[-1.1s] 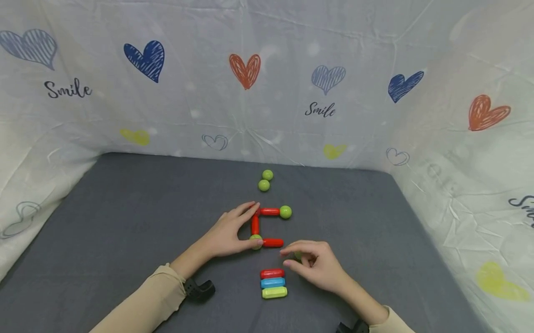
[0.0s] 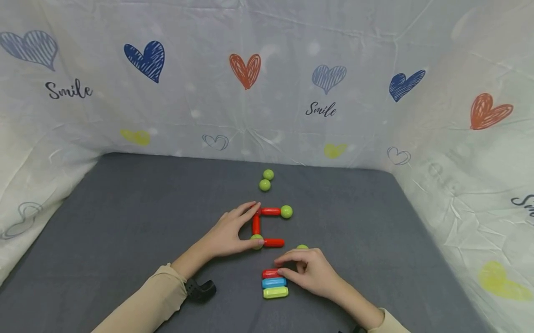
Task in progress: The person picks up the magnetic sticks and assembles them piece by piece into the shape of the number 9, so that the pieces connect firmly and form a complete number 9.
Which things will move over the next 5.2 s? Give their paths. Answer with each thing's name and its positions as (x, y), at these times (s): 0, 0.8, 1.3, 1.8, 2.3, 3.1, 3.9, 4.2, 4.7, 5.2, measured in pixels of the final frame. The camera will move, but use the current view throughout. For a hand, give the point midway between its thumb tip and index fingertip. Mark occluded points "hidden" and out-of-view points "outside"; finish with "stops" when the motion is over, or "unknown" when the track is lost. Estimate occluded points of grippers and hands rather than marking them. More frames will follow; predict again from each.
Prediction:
red magnetic stick: (272, 274) (275, 273) (280, 257) (300, 220) (299, 220) (299, 221) (289, 220) stops
left hand: (260, 222) (260, 222) (260, 222) (260, 222) (260, 222) (279, 212) stops
right hand: (274, 269) (276, 275) (282, 258) (302, 223) (300, 223) (300, 224) (287, 224) (284, 225) (290, 225) (298, 248)

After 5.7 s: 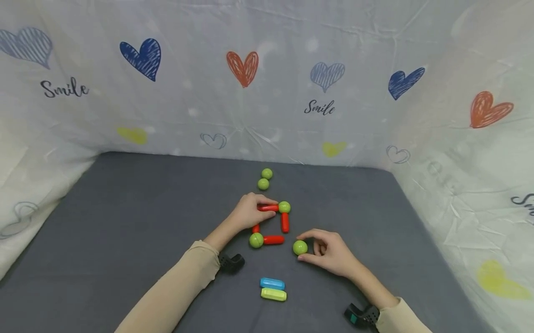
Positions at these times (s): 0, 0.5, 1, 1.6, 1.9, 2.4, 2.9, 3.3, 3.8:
green magnetic ball: (300, 248) (298, 245) (290, 237) stops
left hand: (275, 208) (275, 209) (275, 208) (272, 199) (267, 215) (273, 244) (273, 242) (272, 237) (256, 219)
right hand: (295, 250) (294, 248) (287, 240) stops

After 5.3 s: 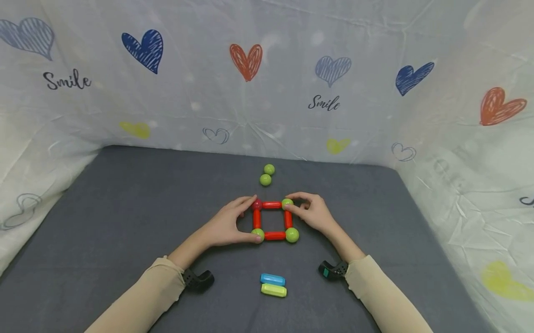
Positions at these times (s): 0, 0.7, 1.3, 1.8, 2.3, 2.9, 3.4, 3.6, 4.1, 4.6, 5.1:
right hand: (283, 203) (286, 209) (287, 221) (286, 221) (287, 217) (287, 216) (287, 216) (287, 217) (291, 210) (282, 265) (274, 288)

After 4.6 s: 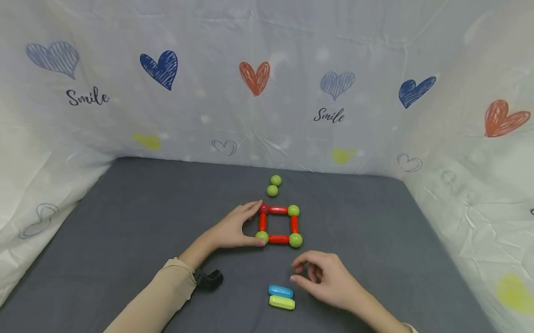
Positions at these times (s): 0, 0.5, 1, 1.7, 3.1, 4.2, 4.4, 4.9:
blue magnetic stick: (281, 291) (281, 291) (281, 289) (307, 259) (297, 255) stops
right hand: (289, 275) (282, 298) (282, 294) (307, 265) (295, 263) (301, 215) (290, 199) (274, 189)

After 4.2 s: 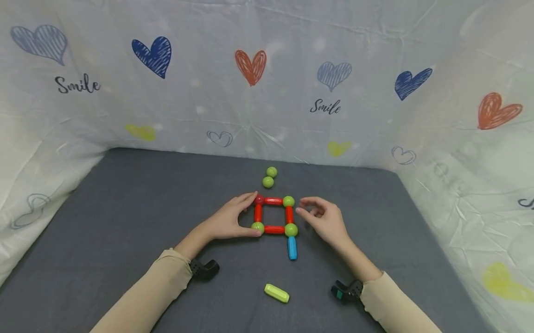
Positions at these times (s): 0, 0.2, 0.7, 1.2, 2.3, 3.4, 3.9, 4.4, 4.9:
green magnetic ball: (268, 182) (268, 182) (268, 182) (267, 182) (306, 229) (296, 266) stops
right hand: (296, 207) (286, 191) (270, 181) (267, 182) (305, 230) (295, 269) stops

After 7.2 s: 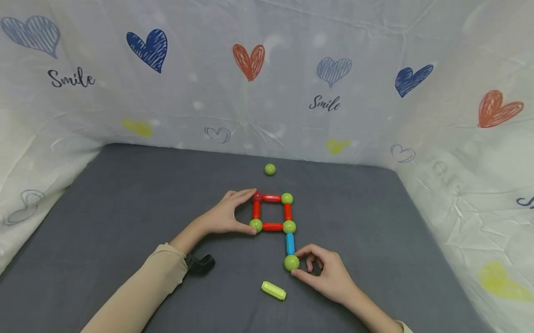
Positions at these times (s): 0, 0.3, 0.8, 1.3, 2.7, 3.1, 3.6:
yellow-green magnetic stick: (274, 290) (274, 290) (274, 290) (274, 290) (274, 291) (273, 285) (269, 267)
left hand: (254, 210) (255, 210) (254, 211) (254, 210) (272, 294) (270, 287) (266, 270)
right hand: (291, 266) (299, 246) (286, 205) (285, 211) stops

